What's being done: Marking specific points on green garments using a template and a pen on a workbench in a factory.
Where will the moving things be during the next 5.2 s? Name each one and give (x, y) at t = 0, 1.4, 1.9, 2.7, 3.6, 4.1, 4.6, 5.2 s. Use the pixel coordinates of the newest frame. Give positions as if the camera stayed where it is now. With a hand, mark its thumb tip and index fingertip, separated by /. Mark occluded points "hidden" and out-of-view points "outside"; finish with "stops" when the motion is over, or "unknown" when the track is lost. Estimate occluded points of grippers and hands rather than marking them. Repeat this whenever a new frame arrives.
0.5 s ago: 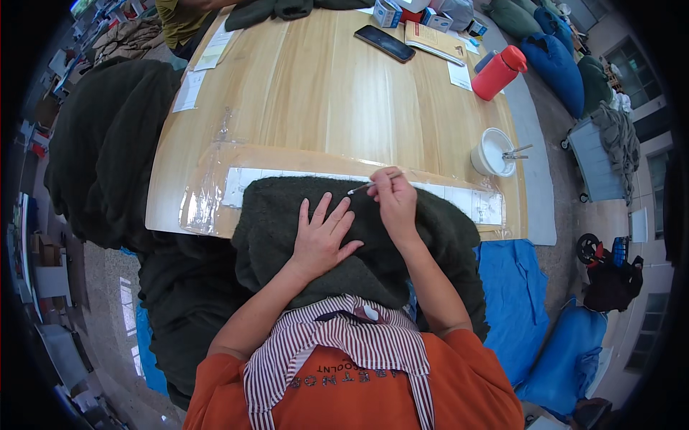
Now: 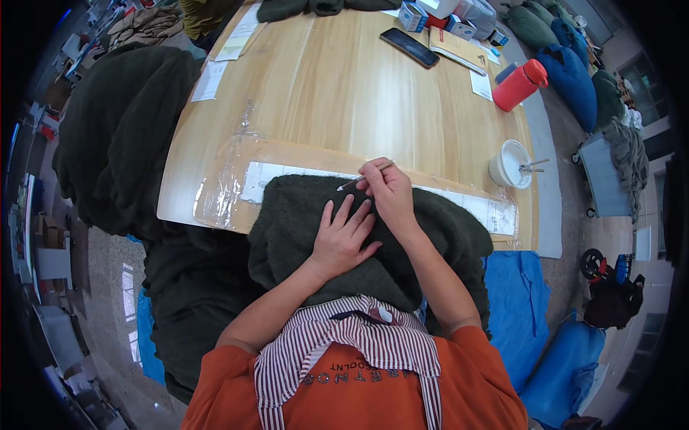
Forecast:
dark green fleece garment: (366, 236) (354, 238) (369, 237) (403, 194) (384, 121) (379, 109) (373, 115) (370, 121)
thin marking pen: (364, 176) (347, 157) (523, 172) hidden (532, 181) stops
left hand: (376, 244)/(371, 217) (364, 245)/(364, 228) (264, 244)/(262, 230) (307, 31)/(325, 30) (300, 142)/(292, 147) (306, 157)/(292, 148) (282, 153)/(279, 139) (264, 163)/(266, 150)
right hand: (368, 166)/(362, 174) (356, 148)/(350, 155) (528, 173)/(530, 171) (394, 190)/(397, 168) (429, 206)/(430, 193) (419, 157)/(417, 147) (431, 205)/(426, 197) (430, 208)/(431, 201)

